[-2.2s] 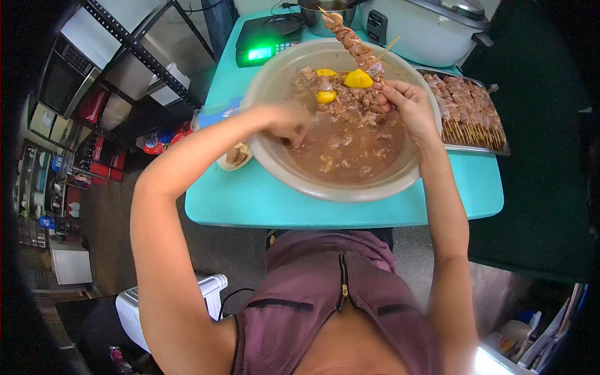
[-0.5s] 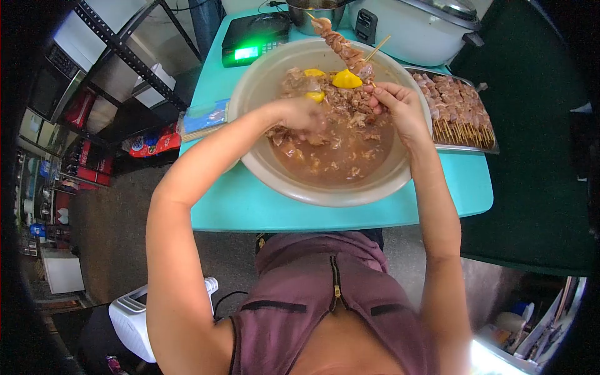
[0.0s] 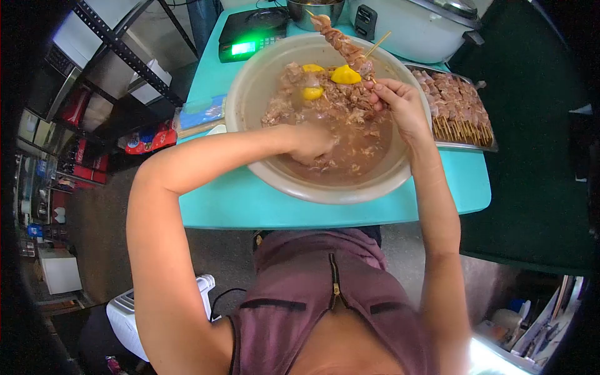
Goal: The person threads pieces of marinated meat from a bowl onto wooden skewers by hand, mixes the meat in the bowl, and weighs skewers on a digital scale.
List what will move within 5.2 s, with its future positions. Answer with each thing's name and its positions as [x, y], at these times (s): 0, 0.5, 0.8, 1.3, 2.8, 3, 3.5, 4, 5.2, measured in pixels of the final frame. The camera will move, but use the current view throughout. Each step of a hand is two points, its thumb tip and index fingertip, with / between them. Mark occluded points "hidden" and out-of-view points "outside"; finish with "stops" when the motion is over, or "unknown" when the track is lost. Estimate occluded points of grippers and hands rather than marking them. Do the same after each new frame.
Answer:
wooden skewer loaded with meat: [342, 45] [349, 43] [368, 40] [396, 34] [388, 47] [386, 46] [386, 47] stops
left hand: [310, 158]/[318, 155] [328, 145]/[331, 147] [337, 137]/[340, 138] [378, 140]/[381, 140] [369, 136]/[373, 131] [369, 136]/[374, 130] [368, 132]/[373, 128] [364, 127]/[377, 130] [372, 132]/[382, 135]
right hand: [375, 82]/[367, 83] [378, 82]/[369, 82] [384, 79]/[375, 81] [402, 87]/[401, 78] [396, 79]/[394, 81] [393, 77]/[393, 79] [392, 80]/[392, 79] [395, 79]/[393, 79] [391, 77]/[394, 84]

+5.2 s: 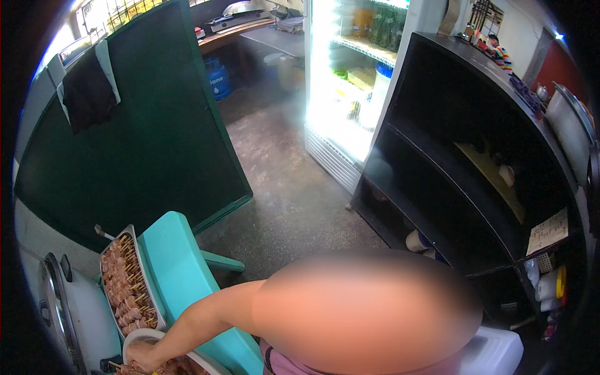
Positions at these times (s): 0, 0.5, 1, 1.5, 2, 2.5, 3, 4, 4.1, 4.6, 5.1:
wooden skewer loaded with meat: [125, 370] [128, 374] [128, 373] [128, 373] [128, 372] [129, 372] outside outside outside outside outside
left hand: [180, 372]/[177, 360] [180, 371]/[177, 361] [181, 370]/[178, 360] [180, 368]/[178, 358] [181, 366]/[179, 357] [185, 365]/[183, 356] [203, 367]/[202, 369] outside outside outside outside
right hand: [137, 361]/[140, 358] [142, 365]/[142, 363] [142, 366]/[141, 364] [142, 365]/[140, 364] [143, 365]/[140, 364] [144, 365]/[140, 365] [138, 365]/[135, 369] [138, 369]/[142, 372] [139, 370]/[143, 373] [142, 372]/outside [151, 373]/outside

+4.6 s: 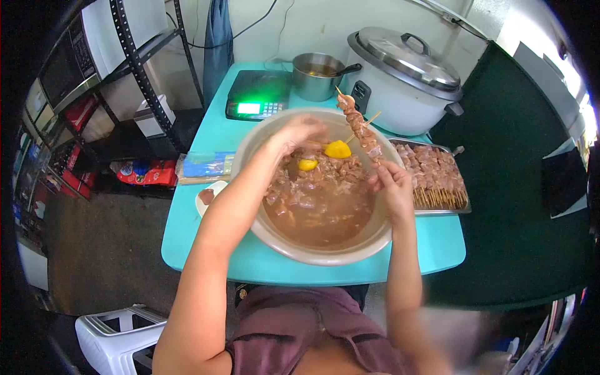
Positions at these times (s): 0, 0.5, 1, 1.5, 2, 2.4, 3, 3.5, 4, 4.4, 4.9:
wooden skewer loaded with meat: [360, 128] [349, 145] [346, 150] [346, 151] [348, 155] [345, 151] stops
left hand: [325, 124]/[325, 126] [314, 114]/[318, 111] [312, 112]/[314, 110] [313, 112]/[315, 111] [316, 118]/[317, 119] [307, 111]/[312, 111] [308, 111]/[310, 108] [309, 108]/[313, 107] [312, 108]/[315, 108] [318, 107]/[320, 106] [320, 109]/[320, 109]
right hand: [379, 164]/[372, 164] [378, 178]/[372, 178] [376, 181]/[371, 182] [376, 185]/[371, 183] [378, 184]/[374, 183] [375, 181]/[369, 182] [375, 182]/[368, 182] [374, 181]/[367, 180] [375, 182]/[369, 180] [367, 184]/[360, 185] [360, 187]/[355, 192]

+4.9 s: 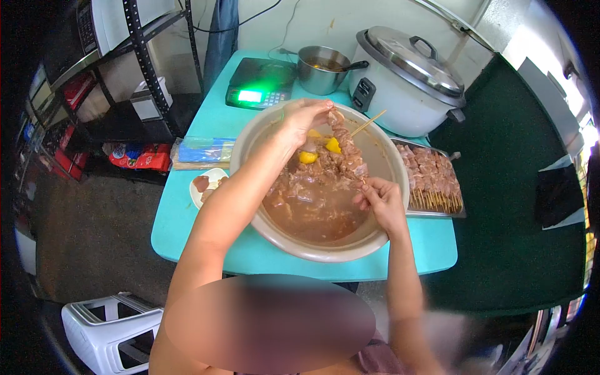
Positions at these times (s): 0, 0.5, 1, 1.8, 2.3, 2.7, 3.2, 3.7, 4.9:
wooden skewer loaded with meat: [348, 145] [347, 141] [343, 141] [281, 66] [280, 71] stops
left hand: [329, 101]/[327, 101] [327, 98]/[327, 98] [326, 98]/[326, 99] [328, 186]/[337, 170] [338, 179]/[349, 161] [329, 187]/[346, 168] [329, 183]/[338, 168] [326, 184]/[344, 170] unknown
right hand: [363, 183]/[358, 188] [367, 180]/[360, 183] [368, 179]/[367, 175] [302, 72]/[305, 71] [292, 79]/[302, 80] [304, 77]/[304, 76] stops

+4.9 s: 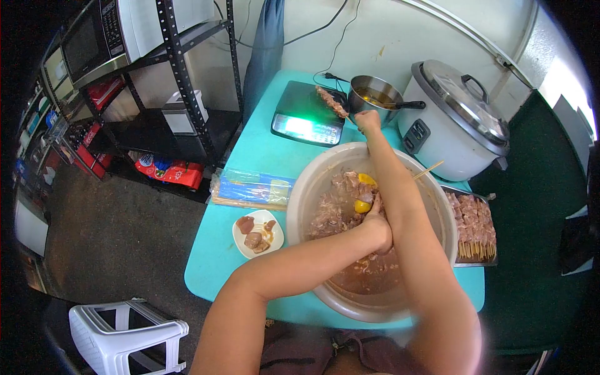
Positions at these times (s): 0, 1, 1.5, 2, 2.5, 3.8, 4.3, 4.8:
wooden skewer loaded with meat: [332, 102] [332, 102] [332, 102] [332, 102] [332, 103] [394, 161] [395, 174] [393, 175]
right hand: [358, 113]/[356, 114] [356, 113]/[355, 115] [356, 116]/[354, 116] [355, 114]/[353, 115] [351, 116]/[351, 121] [416, 202]/[412, 199] [404, 215]/[404, 210] [409, 213]/[410, 208]

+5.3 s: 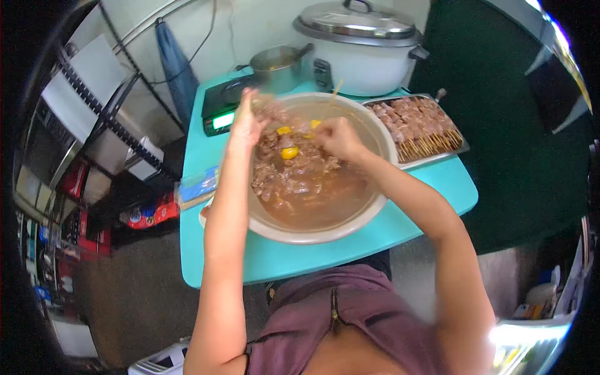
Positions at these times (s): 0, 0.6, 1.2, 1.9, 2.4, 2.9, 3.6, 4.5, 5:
wooden skewer loaded with meat: [279, 114] [367, 87] [423, 112] [394, 125] hidden hidden hidden hidden hidden
bare wooden skewer: [333, 96] [333, 96] [333, 96] [333, 96] [333, 96] [333, 96] [329, 103] [322, 108] [328, 104]
pale chunk of meat: [217, 222] [217, 222] [217, 222] [217, 222] [217, 222] [217, 222] [217, 222] [211, 221] [280, 116]
left hand: [248, 88]/[262, 91] [288, 111]/[279, 100] [295, 122]/[290, 106] [298, 124]/[294, 108] [299, 125]/[293, 110] [281, 120]/[281, 109] [248, 112]/[246, 106] [204, 211]/[203, 205] [273, 103]/[275, 105]
right hand: [319, 135]/[318, 132] [394, 127]/[390, 122] [430, 138]/[429, 136] [401, 146]/[401, 148] [399, 137]/[404, 118] [309, 176]/[312, 166] [340, 81]/[336, 79] [344, 86]/[340, 84] [342, 84]/[339, 86]

